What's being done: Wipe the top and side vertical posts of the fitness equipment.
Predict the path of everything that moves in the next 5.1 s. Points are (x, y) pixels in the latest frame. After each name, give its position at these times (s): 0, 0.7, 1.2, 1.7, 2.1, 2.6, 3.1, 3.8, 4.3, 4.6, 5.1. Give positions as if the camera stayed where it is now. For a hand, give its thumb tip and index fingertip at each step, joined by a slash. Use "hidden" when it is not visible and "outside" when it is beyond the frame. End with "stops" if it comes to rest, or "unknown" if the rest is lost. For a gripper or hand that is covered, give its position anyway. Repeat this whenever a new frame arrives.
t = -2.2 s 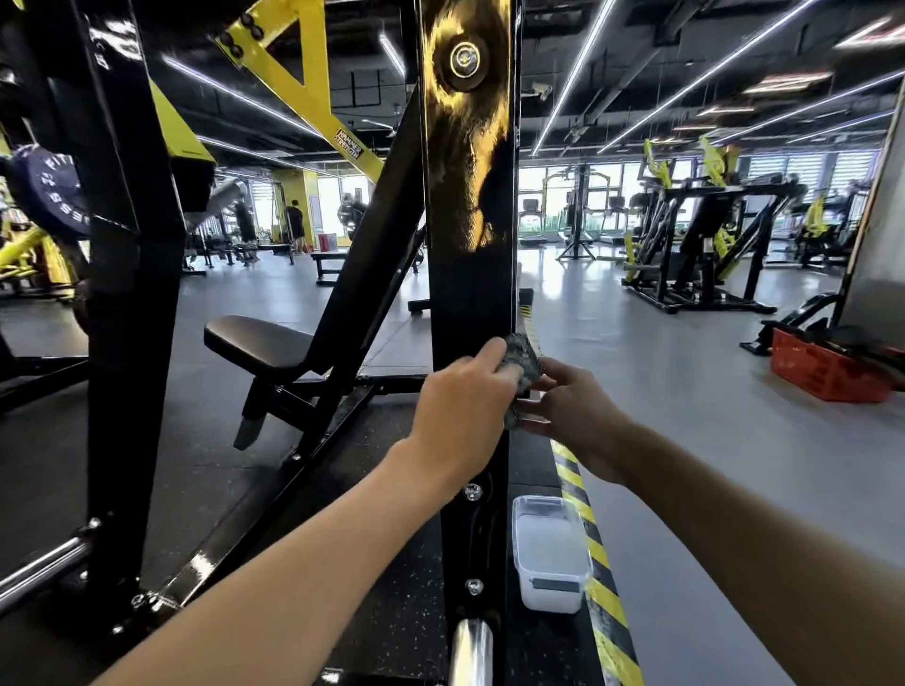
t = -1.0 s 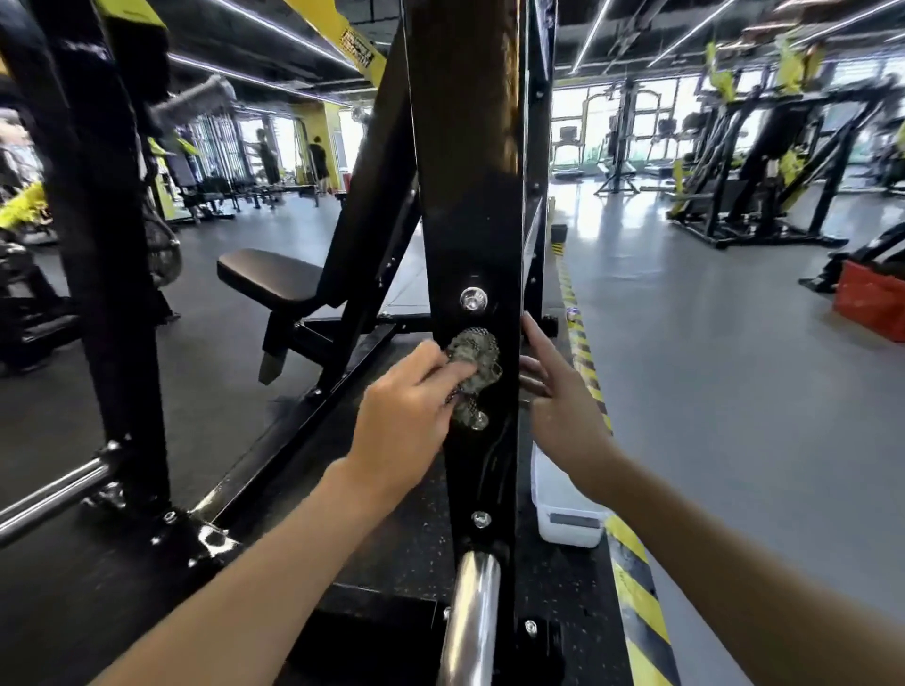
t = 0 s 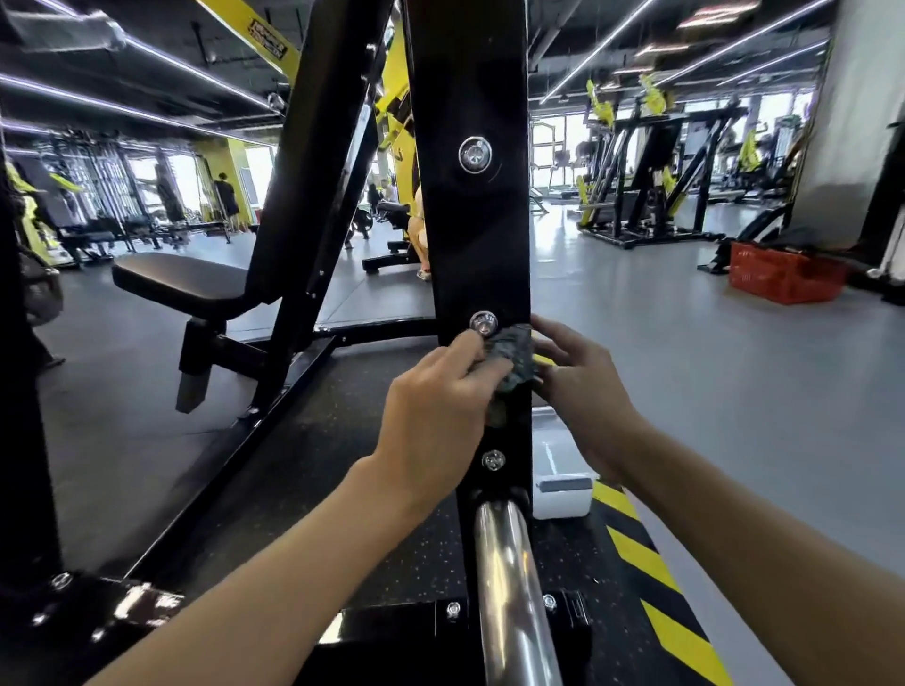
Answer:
gray-green cleaning cloth: (509, 358) (482, 443) (520, 576) (488, 663) (483, 597) outside (489, 620) (511, 619) (429, 624) (395, 596) (403, 597)
left hand: (478, 376)/(492, 370) (439, 463)/(467, 449) (487, 555)/(533, 562) (448, 634)/(494, 638) (512, 614)/(545, 598) outside (469, 644)/(498, 596) (429, 638)/(466, 539) (419, 613)/(439, 630) (389, 606)/(378, 584) (387, 603)/(388, 606)
right hand: (541, 386)/(510, 318) (546, 443)/(516, 407) (557, 528)/(524, 503) (558, 538)/(518, 505) (563, 549)/(519, 509) (558, 658)/(541, 668) (477, 630)/(464, 625) (501, 627)/(497, 603) (408, 631)/(419, 610) (404, 651)/(421, 575) (440, 652)/(447, 579)

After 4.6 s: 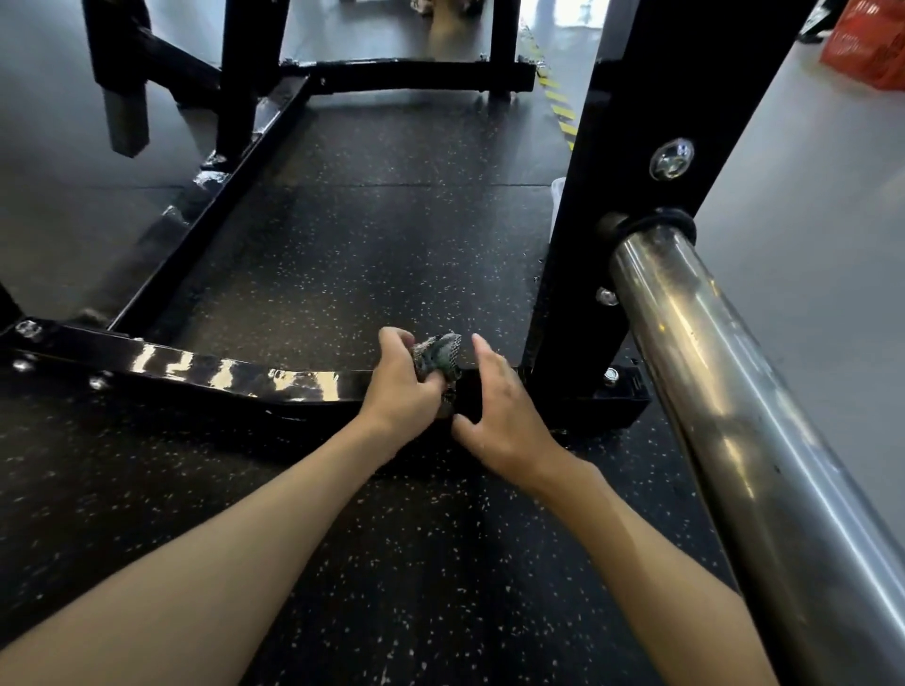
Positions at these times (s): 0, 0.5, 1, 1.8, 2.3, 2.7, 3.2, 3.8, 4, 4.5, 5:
gray-green cleaning cloth: (444, 359) (444, 362) (439, 380) (366, 363) (382, 376) (376, 377) (323, 383) (318, 380) (299, 371) (310, 371) (273, 308)
left hand: (437, 368)/(423, 346) (428, 367)/(428, 370) (424, 375)/(416, 388) (356, 370)/(342, 377) (373, 393)/(368, 381) (354, 391)/(354, 383) (319, 391)/(308, 388) (321, 384)/(304, 384) (302, 374)/(285, 374) (310, 371)/(295, 371) (272, 322)/(278, 294)
right hand: (458, 410)/(473, 340) (492, 412)/(499, 346) (462, 409)/(471, 343) (399, 411)/(433, 337) (386, 388)/(382, 368) (401, 393)/(389, 346) (381, 413)/(378, 352) (350, 420)/(344, 354) (350, 420)/(345, 355) (351, 420)/(347, 356) (275, 338)/(278, 285)

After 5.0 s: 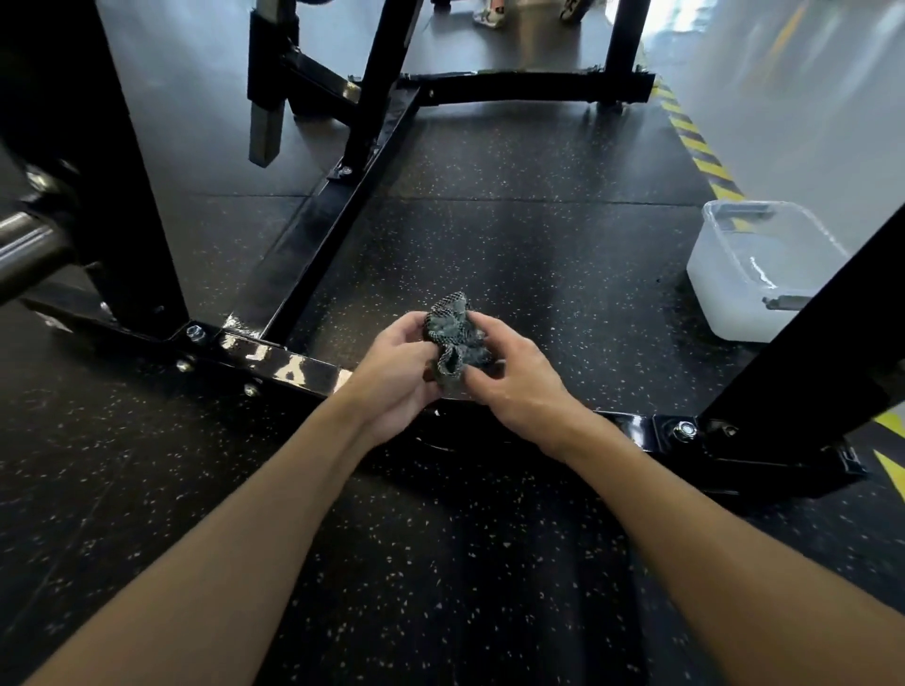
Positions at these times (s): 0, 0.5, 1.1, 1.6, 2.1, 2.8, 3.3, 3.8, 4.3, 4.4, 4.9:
gray-green cleaning cloth: (454, 338) (455, 351) (486, 418) (432, 404) (480, 426) (434, 403) (424, 391) (412, 377) (453, 378) (448, 377) (467, 410)
left hand: (451, 352)/(462, 324) (472, 378)/(463, 362) (474, 418)/(479, 408) (421, 411)/(423, 403) (457, 438)/(467, 429) (413, 410)/(425, 404) (455, 423)/(465, 429) (385, 383)/(396, 373) (469, 393)/(461, 340) (455, 384)/(455, 349) (446, 414)/(458, 403)
right hand: (455, 371)/(457, 314) (468, 413)/(457, 333) (515, 445)/(497, 385) (504, 448)/(499, 377) (502, 445)/(504, 375) (498, 436)/(497, 372) (473, 436)/(478, 372) (434, 372)/(434, 349) (454, 366)/(458, 367) (459, 382)/(448, 380) (521, 421)/(502, 384)

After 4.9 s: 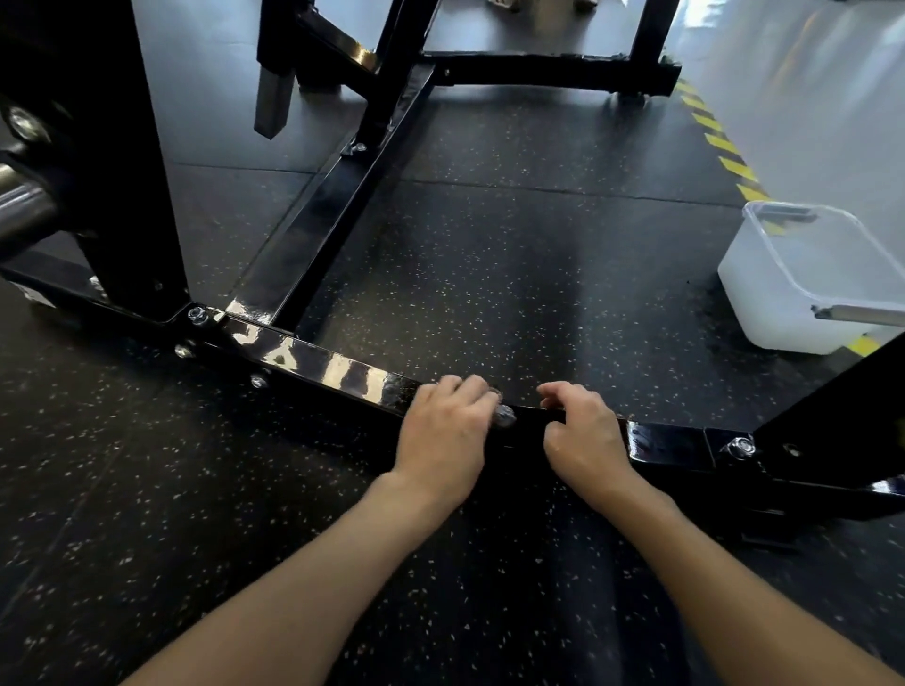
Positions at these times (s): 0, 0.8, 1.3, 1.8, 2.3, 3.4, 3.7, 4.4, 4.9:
gray-green cleaning cloth: (502, 414) (385, 369) (377, 387) (352, 375) (301, 342) (208, 373) (213, 364) (258, 392) (282, 392)
left hand: (479, 418)/(492, 406) (362, 385)/(376, 364) (350, 408)/(370, 381) (322, 385)/(349, 369) (270, 368)/(288, 326) (218, 380)/(203, 369) (223, 365)/(219, 362) (267, 384)/(261, 386) (285, 398)/(284, 388)
right hand: (561, 429)/(538, 387) (423, 420)/(447, 353) (395, 415)/(422, 341) (340, 396)/(370, 361) (324, 393)/(364, 376) (320, 394)/(359, 376) (321, 393)/(360, 374) (361, 406)/(374, 345) (410, 415)/(388, 373)

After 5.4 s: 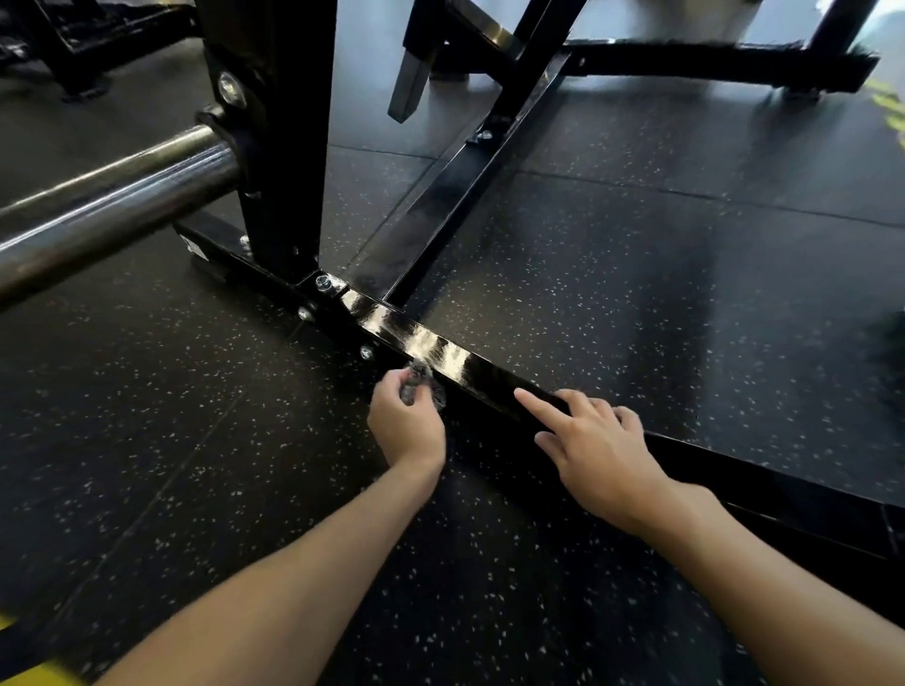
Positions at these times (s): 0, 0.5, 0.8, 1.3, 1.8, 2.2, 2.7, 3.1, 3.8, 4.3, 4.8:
gray-green cleaning cloth: (420, 383) (451, 403) (467, 418) (491, 438) (523, 452) (552, 470) (557, 471) (542, 472) (586, 494) (533, 478) (569, 501)
left hand: (421, 380)/(424, 376) (449, 399)/(452, 402) (464, 417)/(468, 418) (488, 446)/(487, 438) (524, 447)/(524, 456) (541, 460)/(541, 462) (544, 455)/(543, 457) (536, 458)/(536, 460) (574, 480)/(568, 484) (517, 468)/(528, 446) (564, 471)/(624, 493)
right hand: (539, 425)/(522, 379) (574, 432)/(546, 390) (600, 443)/(565, 393) (613, 447)/(589, 397) (608, 444)/(587, 398) (609, 446)/(589, 398) (608, 445)/(589, 396) (608, 445)/(588, 397) (607, 446)/(588, 397) (618, 448)/(612, 401) (555, 501)/(565, 477)

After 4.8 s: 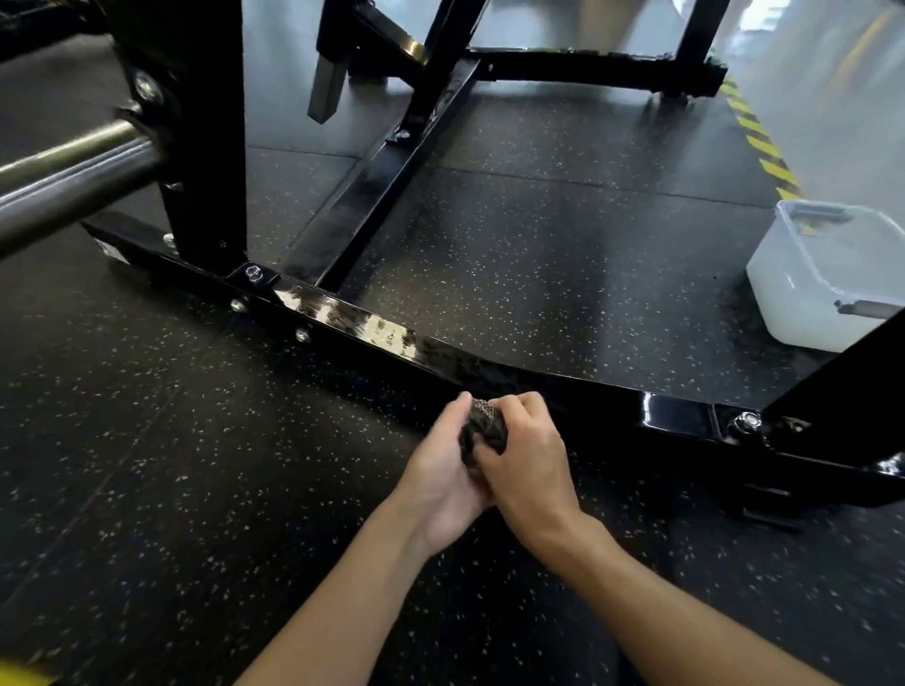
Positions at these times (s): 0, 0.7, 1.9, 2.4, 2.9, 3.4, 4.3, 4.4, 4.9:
gray-green cleaning cloth: (482, 429) (482, 427) (511, 430) (490, 399) (508, 416) (530, 422) (626, 444) (597, 437) (707, 469)
left hand: (476, 405)/(522, 414) (484, 426)/(480, 424) (506, 433)/(507, 419) (491, 407)/(492, 387) (514, 434)/(512, 408) (499, 409)/(536, 367) (526, 423)/(564, 386) (546, 423)/(585, 391) (591, 435)/(631, 410)
right hand: (472, 432)/(479, 412) (540, 388)/(522, 350) (540, 390)/(525, 350) (538, 393)/(524, 350) (512, 431)/(492, 432) (524, 428)/(528, 427) (617, 440)/(627, 442) (590, 436)/(598, 438) (686, 462)/(693, 466)

